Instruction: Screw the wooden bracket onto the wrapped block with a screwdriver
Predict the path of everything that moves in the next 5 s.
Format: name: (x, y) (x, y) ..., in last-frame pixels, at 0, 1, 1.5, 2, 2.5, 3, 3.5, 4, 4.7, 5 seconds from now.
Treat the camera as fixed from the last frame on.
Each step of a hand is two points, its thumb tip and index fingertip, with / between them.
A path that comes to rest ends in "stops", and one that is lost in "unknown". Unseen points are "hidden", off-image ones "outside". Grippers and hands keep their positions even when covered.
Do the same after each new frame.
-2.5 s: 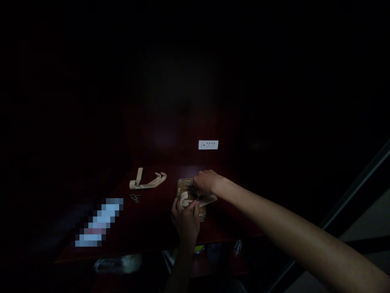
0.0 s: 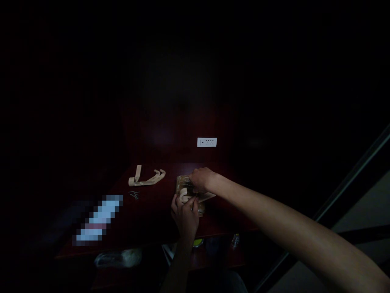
right hand: (196, 191)/(193, 184) (197, 195)/(194, 188) (199, 196)/(196, 188) (195, 194)/(196, 185) (198, 191)/(195, 187) (197, 194)/(194, 186) (199, 199)/(195, 185) (193, 192)/(194, 184) (195, 194)/(197, 185) (200, 195)/(195, 187)

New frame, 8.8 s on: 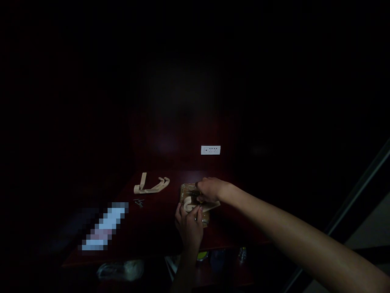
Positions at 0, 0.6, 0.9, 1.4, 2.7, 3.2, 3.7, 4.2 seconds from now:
right hand: (199, 201)/(200, 193) (198, 200)/(201, 191) (199, 201)/(200, 191) (199, 201)/(201, 193) (205, 202)/(198, 193) (206, 200)/(203, 193) stops

